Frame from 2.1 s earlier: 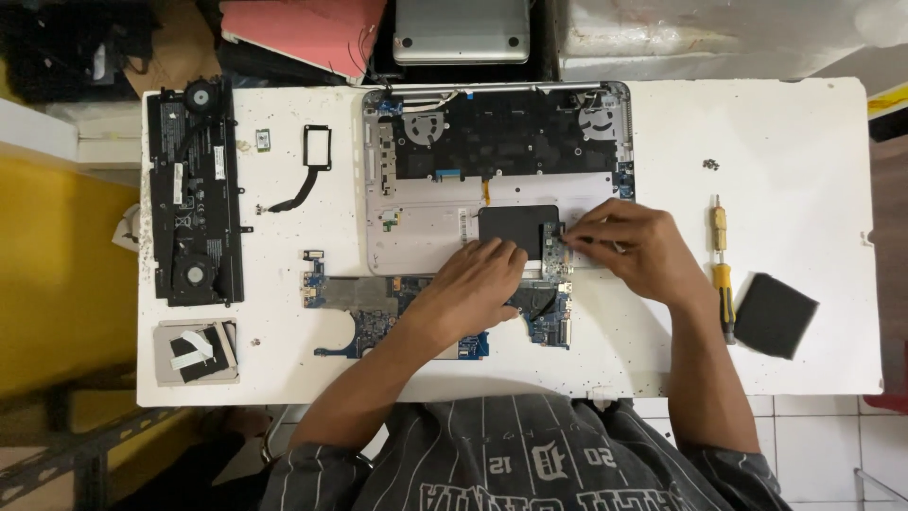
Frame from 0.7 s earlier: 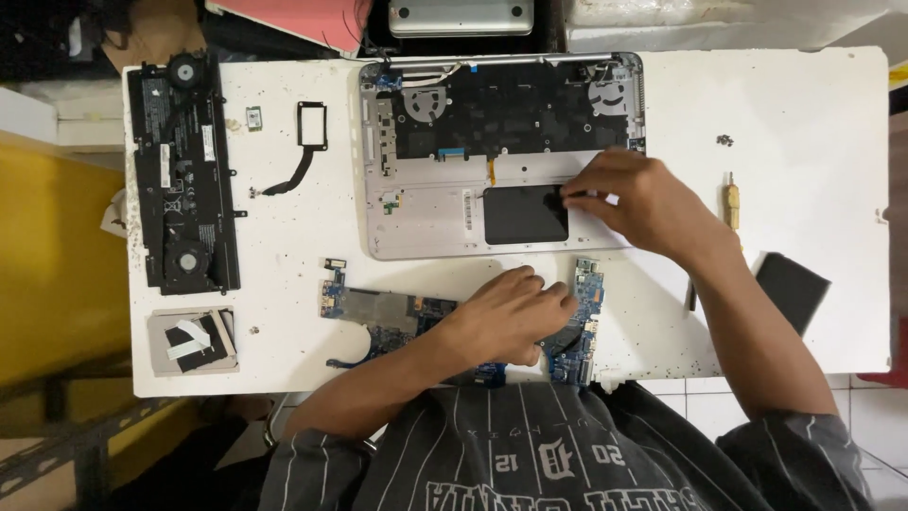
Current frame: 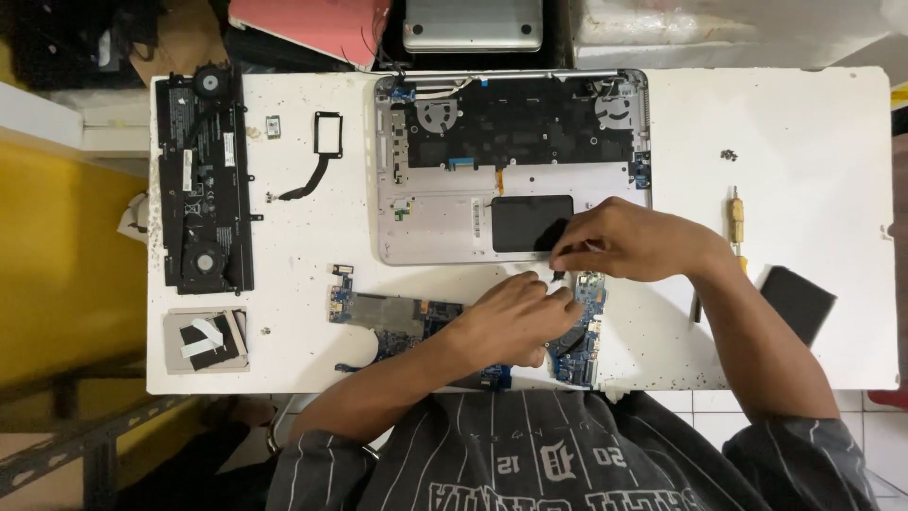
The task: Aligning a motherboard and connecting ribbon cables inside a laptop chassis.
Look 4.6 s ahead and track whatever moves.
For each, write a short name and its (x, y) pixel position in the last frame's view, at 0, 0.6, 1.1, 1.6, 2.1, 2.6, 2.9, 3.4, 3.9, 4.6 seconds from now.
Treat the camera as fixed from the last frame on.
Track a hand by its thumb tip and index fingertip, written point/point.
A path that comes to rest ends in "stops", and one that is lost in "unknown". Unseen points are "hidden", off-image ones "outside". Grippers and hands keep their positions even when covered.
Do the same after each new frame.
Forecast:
blue laptop motherboard: (443, 318) (440, 318) (436, 319) (439, 321) (439, 320) (437, 311) (434, 262) (431, 254) (432, 256) (443, 258)
small black brush: (559, 270) (544, 271) (521, 240) (498, 209) (554, 202) (609, 194) (632, 201) (593, 229) (574, 224) (610, 221)
left hand: (534, 342)/(561, 308) (532, 334)/(552, 310) (534, 329)/(545, 323) (535, 326)/(544, 324) (535, 326)/(544, 322) (530, 315)/(555, 297) (523, 269)/(543, 248) (523, 260)/(540, 228) (522, 263)/(534, 230) (583, 259)/(578, 209)
right hand: (550, 250)/(540, 249) (532, 270)/(526, 269) (508, 226)/(511, 221) (508, 217)/(505, 210) (538, 243)/(551, 245) (597, 195)/(606, 202) (620, 202)/(625, 196) (579, 231)/(578, 229) (561, 223)/(563, 219) (600, 215)/(596, 219)

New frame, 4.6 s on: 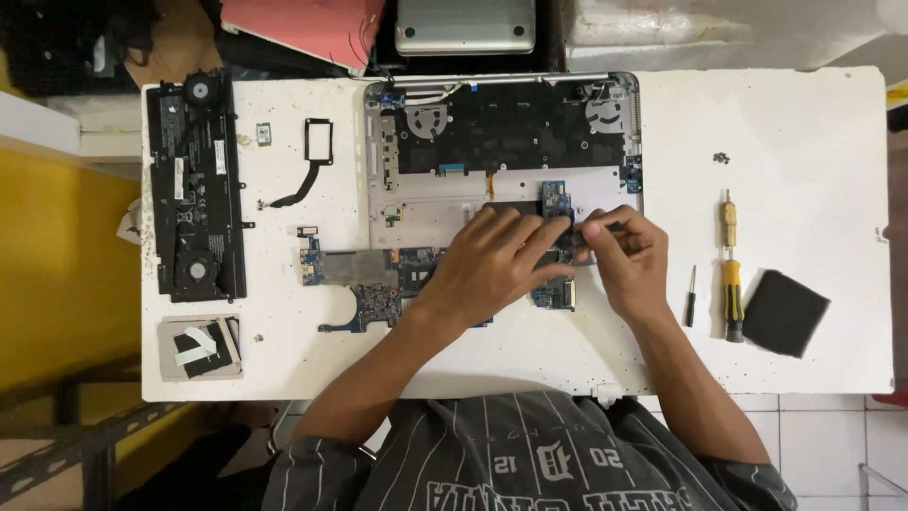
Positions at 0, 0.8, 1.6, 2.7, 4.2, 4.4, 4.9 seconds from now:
small black brush: (599, 231) (588, 253) (599, 247) (591, 245) (594, 243) (632, 228) (610, 245)
left hand: (570, 271)/(564, 222) (569, 261)/(559, 290) (568, 255)/(550, 286) (561, 244)/(545, 282) (558, 251)/(548, 280) (552, 245)/(547, 267) (571, 259)/(582, 247)
right hand: (589, 225)/(585, 230) (593, 253)/(575, 252) (589, 251)/(563, 250) (589, 248)/(563, 250) (596, 242)/(578, 249) (633, 228)/(612, 231) (604, 243)/(578, 253)

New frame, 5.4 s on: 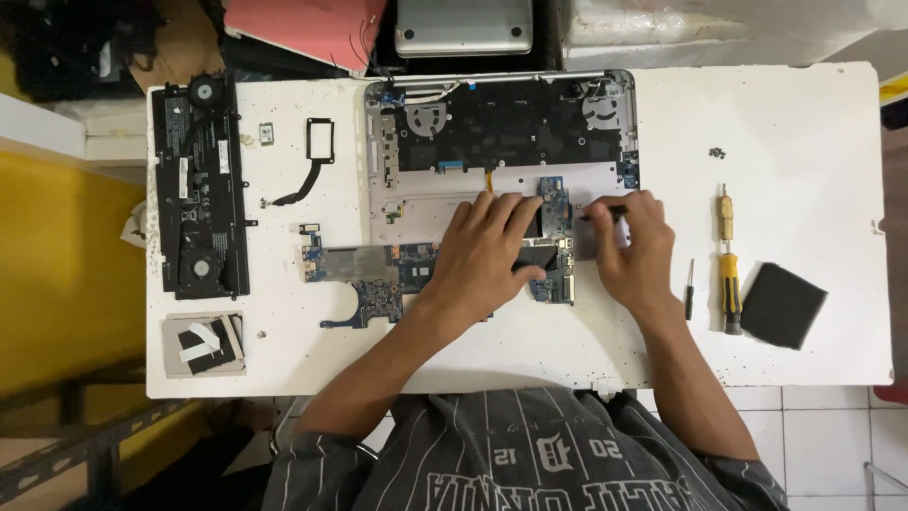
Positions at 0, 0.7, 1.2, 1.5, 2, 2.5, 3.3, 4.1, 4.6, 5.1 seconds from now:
small black brush: (603, 213) (575, 222) (549, 237) (550, 240) (549, 243) (551, 251) (582, 240) (563, 255) (564, 263) (564, 269)
left hand: (539, 271)/(540, 201) (514, 269)/(520, 230) (510, 269)/(521, 231) (510, 269)/(521, 231) (511, 271)/(520, 233) (509, 268)/(520, 232) (536, 268)/(526, 234) (540, 262)/(532, 260) stops
right hand: (597, 205)/(588, 210) (567, 225)/(576, 231) (535, 239)/(540, 234) (541, 242)/(545, 236) (535, 248)/(535, 243) (544, 260)/(545, 257) (570, 242)/(571, 244) (555, 254)/(558, 253) (550, 270)/(551, 261) (553, 276)/(557, 267)

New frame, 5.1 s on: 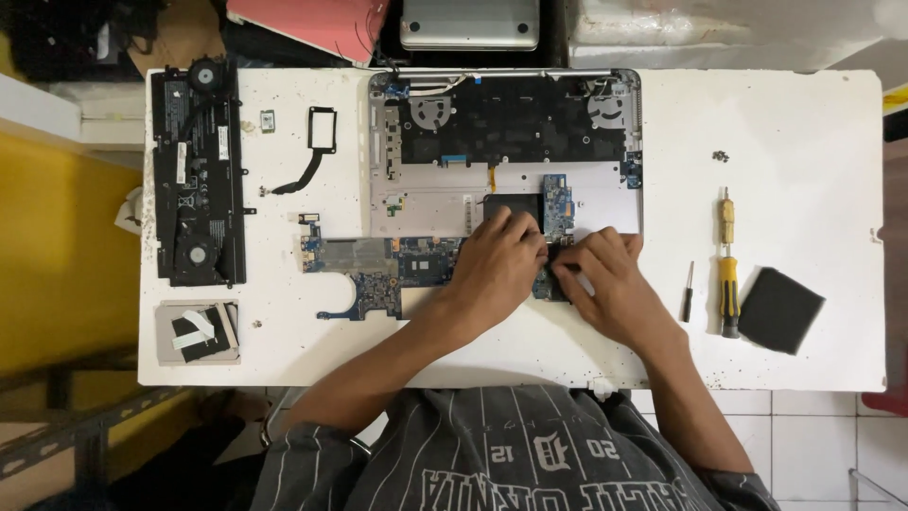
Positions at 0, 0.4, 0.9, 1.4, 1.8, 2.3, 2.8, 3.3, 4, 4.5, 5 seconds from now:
small black brush: (566, 267) (573, 269) (576, 265) (587, 263) (569, 271) (580, 266) (585, 263) (591, 261) (593, 264) (567, 272) (589, 261)
right hand: (555, 273)/(559, 265) (557, 274)/(566, 271) (565, 265)/(567, 263) (574, 257)/(575, 260) (555, 269)/(551, 271) (566, 261)/(567, 264) (573, 258)/(569, 263) (581, 251)/(579, 258) (584, 253)/(582, 262) (551, 267)/(552, 271) (577, 253)/(578, 258)

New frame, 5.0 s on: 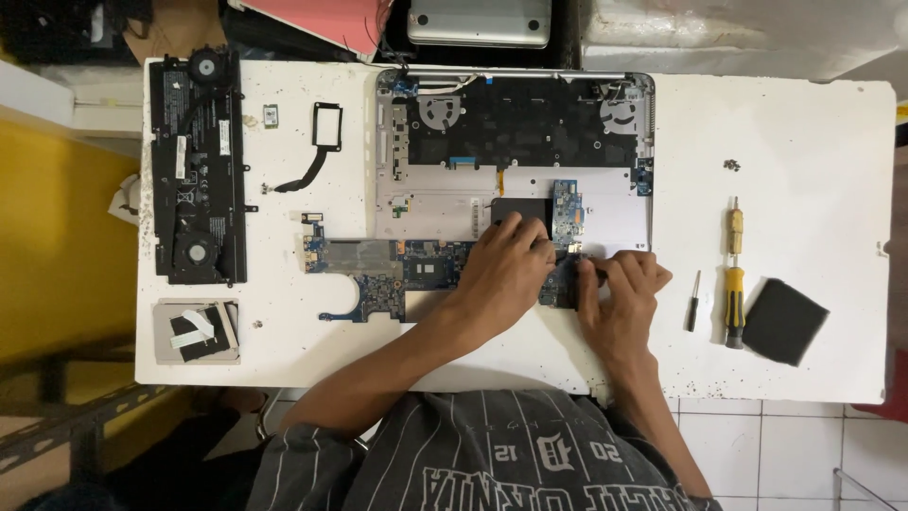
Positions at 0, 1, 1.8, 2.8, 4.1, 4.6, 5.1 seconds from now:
small black brush: (597, 271) (602, 272) (567, 288) (586, 282) (603, 283) (584, 292) (601, 288)
right hand: (586, 263)/(586, 267) (592, 262)/(593, 277) (549, 285)/(547, 283) (573, 279)/(574, 280) (599, 273)/(597, 279) (571, 291)/(574, 293) (590, 281)/(583, 291)

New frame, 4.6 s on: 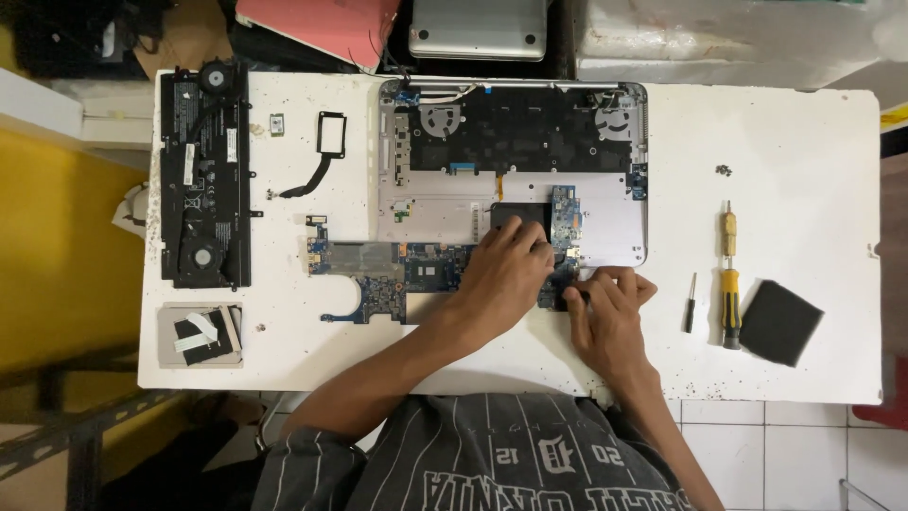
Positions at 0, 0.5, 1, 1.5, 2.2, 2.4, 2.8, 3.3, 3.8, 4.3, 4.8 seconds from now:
small black brush: (580, 292) (597, 287) (576, 297) (566, 308) (565, 301) (559, 306) (557, 309) (566, 302) (565, 308) (571, 303) (573, 294)
right hand: (568, 291)/(571, 294) (586, 281)/(580, 291) (564, 298)/(568, 305) (556, 308)/(562, 315) (553, 303)/(550, 298) (552, 307)/(547, 298) (547, 309)/(545, 308) (556, 303)/(555, 306) (558, 311)/(559, 314) (563, 302)/(571, 310) (564, 292)/(564, 288)

